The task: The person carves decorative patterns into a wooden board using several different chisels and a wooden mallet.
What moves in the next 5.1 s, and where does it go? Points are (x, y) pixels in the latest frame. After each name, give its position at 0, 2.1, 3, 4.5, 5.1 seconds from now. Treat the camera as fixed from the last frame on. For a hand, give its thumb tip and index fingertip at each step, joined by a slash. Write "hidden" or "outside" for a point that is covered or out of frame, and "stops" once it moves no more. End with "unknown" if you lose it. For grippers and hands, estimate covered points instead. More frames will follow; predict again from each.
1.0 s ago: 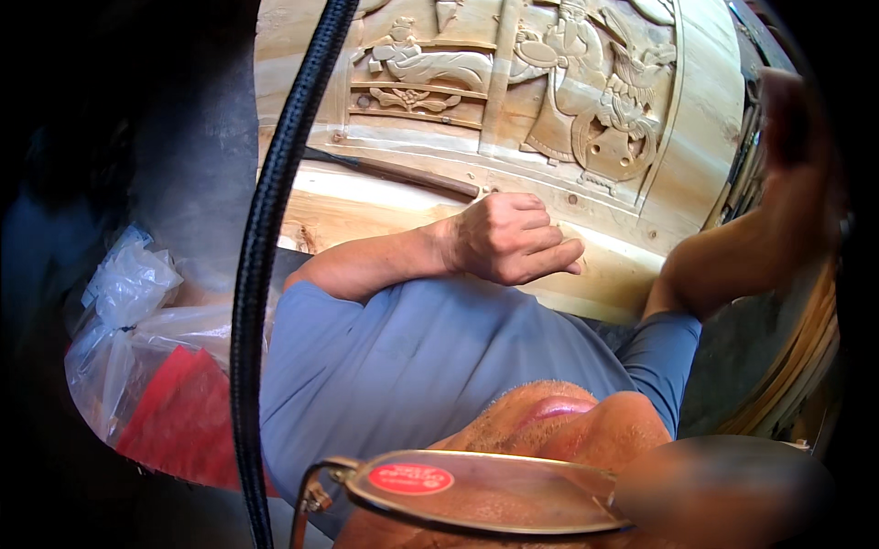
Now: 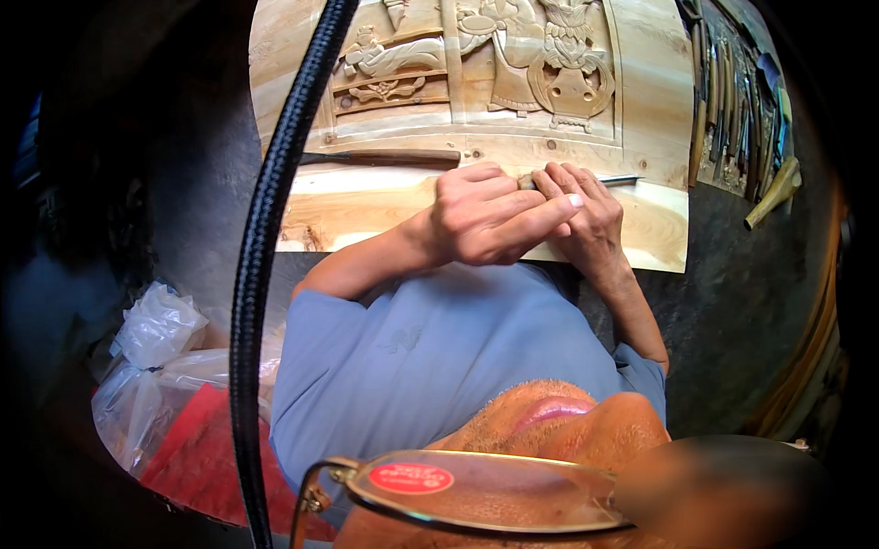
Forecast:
bent chisel with rounded wooden handle: (580, 181) (461, 15) (469, 16) (480, 16) (472, 12)
left hand: (559, 223)/(570, 200) (511, 69)/(476, 21) (517, 58)/(483, 21) (518, 63)/(488, 25) (535, 48)/(505, 22)
right hand: (540, 201)/(542, 174) (385, 8)/outside (393, 6)/outside (401, 1)/outside outside

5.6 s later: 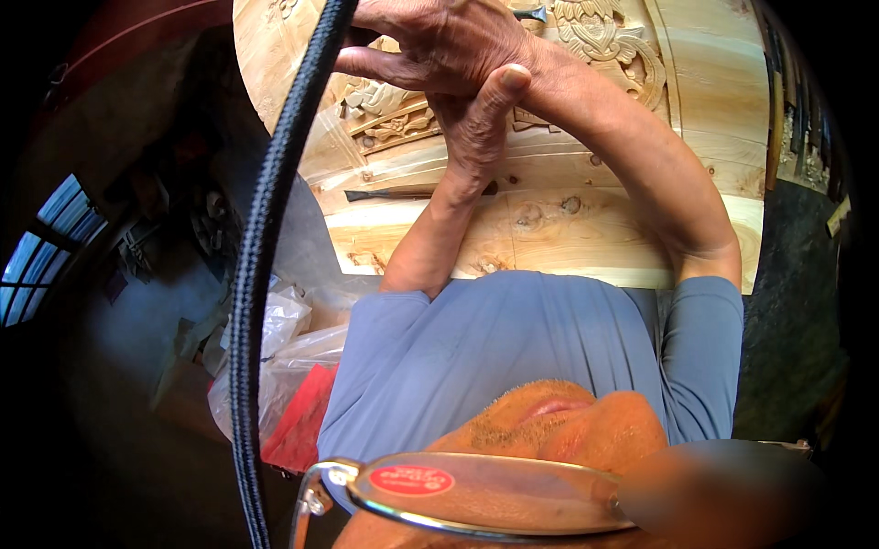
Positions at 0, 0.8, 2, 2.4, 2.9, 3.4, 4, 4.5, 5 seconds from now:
left hand: (512, 79)/(451, 10) (529, 66)/(498, 22) (506, 63)/(455, 5) (508, 59)/(469, 9) (500, 63)/(460, 14) (510, 77)/(465, 21) (508, 78)/(459, 17) (523, 83)/(449, 18) (529, 78)/(456, 17)
right hand: (335, 58)/(360, 26) (342, 49)/(381, 18) (340, 67)/(347, 33) (337, 68)/(353, 36) (338, 63)/(367, 34) (341, 63)/(364, 32) (345, 65)/(355, 36) (346, 68)/(362, 37) (356, 68)/(363, 38)

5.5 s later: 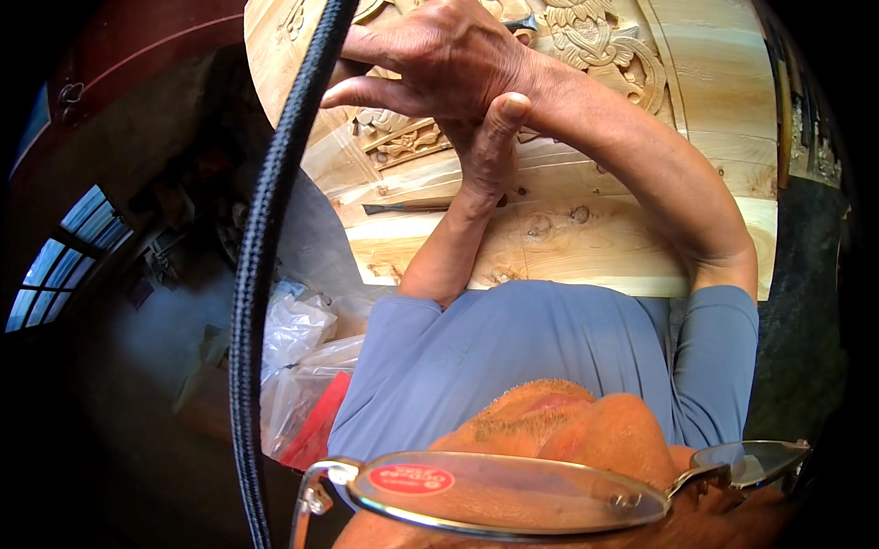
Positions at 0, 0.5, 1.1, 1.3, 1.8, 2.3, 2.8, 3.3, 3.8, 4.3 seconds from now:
bent chisel with rounded wooden handle: (433, 44) (434, 36) (427, 27) (425, 25) (423, 26) (427, 33) (431, 34) (426, 66) outside outside
left hand: (513, 110)/(439, 35) (516, 104)/(461, 29) (510, 96)/(479, 36) (510, 87)/(487, 38) (520, 79)/(497, 44) (498, 92)/(463, 26) (507, 93)/(456, 24) (519, 152)/(493, 76) (601, 174)/(580, 114) (611, 161)/(580, 68)
right hand: (340, 90)/(363, 55) (332, 76)/(360, 36) (323, 62)/(365, 26) (323, 54)/(362, 18) (334, 53)/(365, 20) (329, 73)/(356, 33) (338, 71)/(370, 34) (331, 119)/(346, 83) unknown

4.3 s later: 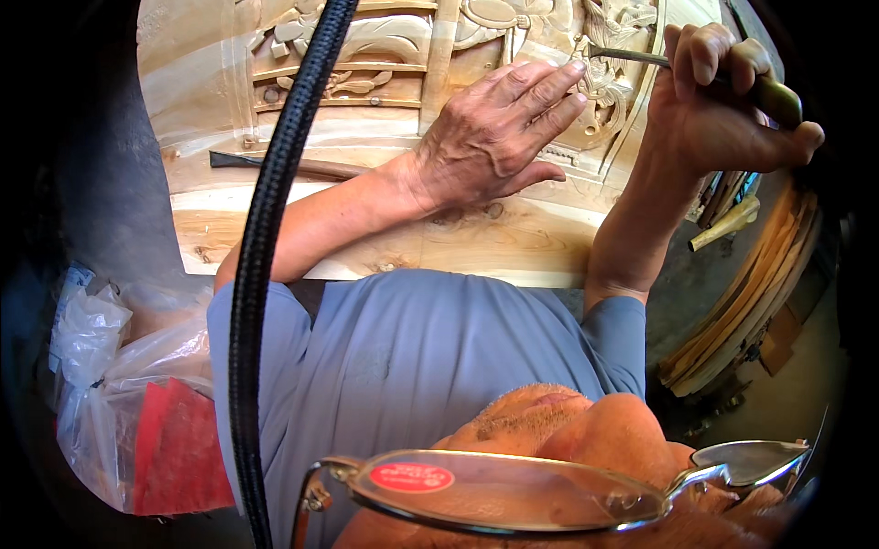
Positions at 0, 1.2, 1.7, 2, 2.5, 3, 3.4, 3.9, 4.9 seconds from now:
bent chisel with rounded wooden handle: (698, 70) (678, 63) (751, 118) (715, 113) (547, 40) (545, 40) (548, 43) (550, 42) (531, 40)
left hand: (555, 176)/(589, 101) (557, 174)/(556, 149) (553, 175)/(547, 153) (558, 180)/(571, 122) (538, 147)/(509, 19) (543, 136)/(500, 16) (544, 141)/(494, 31) (540, 148)/(501, 32) (547, 135)/(520, 32)
right hand: (818, 164)/(736, 88) (802, 174)/(705, 73) (834, 253)/(780, 120) (770, 110)/(720, 57) outside (382, 5)/outside (402, 20)/(455, 9) (415, 32)/(464, 15) (372, 55)/(426, 29)

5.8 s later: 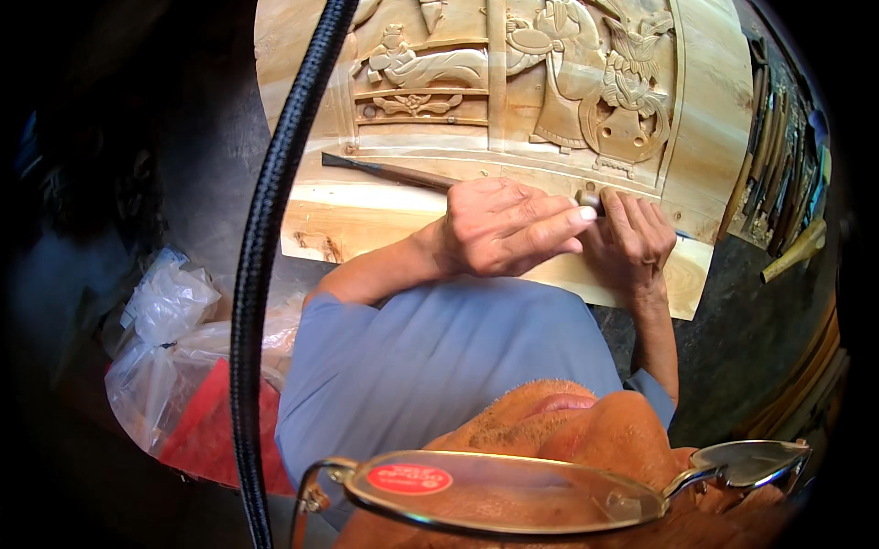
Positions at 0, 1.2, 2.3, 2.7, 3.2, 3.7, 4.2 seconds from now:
club-shaped wooden mallet: (798, 250) (798, 250) (807, 242) (808, 237) (794, 237) (797, 240) (776, 263)
left hand: (571, 245)/(584, 216) (439, 241)/(414, 209) (492, 227)/(494, 217) (580, 228)/(593, 211) (579, 213)/(591, 199) (583, 196)/(587, 188) (582, 197)/(588, 189)
right hand: (584, 210)/(606, 190) (611, 204)/(626, 190) (796, 222)/(809, 231) (802, 225)/(810, 233) (799, 226)/(807, 242) (802, 229)/(807, 246) (791, 265)/(789, 232)

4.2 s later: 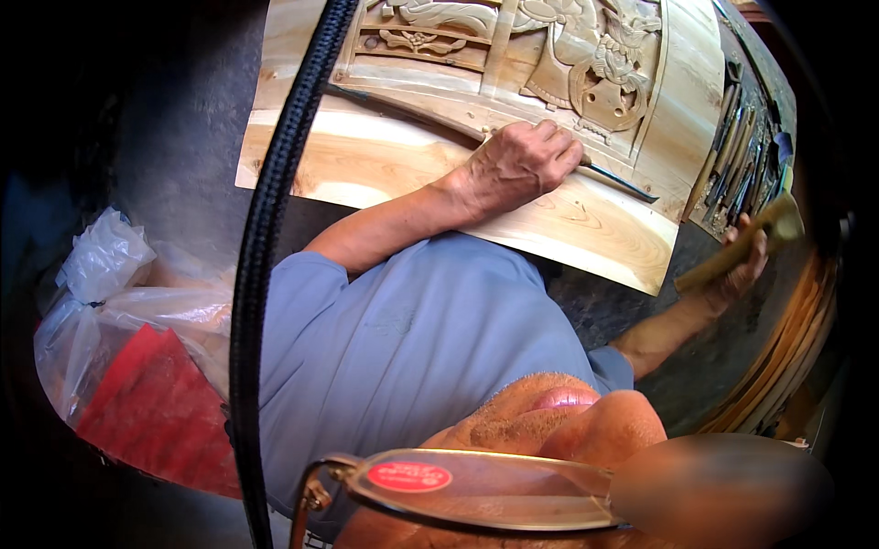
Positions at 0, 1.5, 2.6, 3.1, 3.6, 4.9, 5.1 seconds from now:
club-shaped wooden mallet: (746, 243) (674, 127) (656, 140) stops
left hand: (558, 157)/(565, 148) (394, 114)/(409, 97) (513, 179)/(524, 164) (516, 179)/(525, 163) (522, 175)/(531, 162) (551, 180)/(567, 160) (552, 190)/(567, 168)
right hand: (761, 240)/(755, 216) (665, 119)/(699, 102) (733, 204)/(734, 203) (732, 202)/(732, 207) (733, 189)/(736, 192) (714, 190)/(717, 190) (721, 213)/(724, 215)

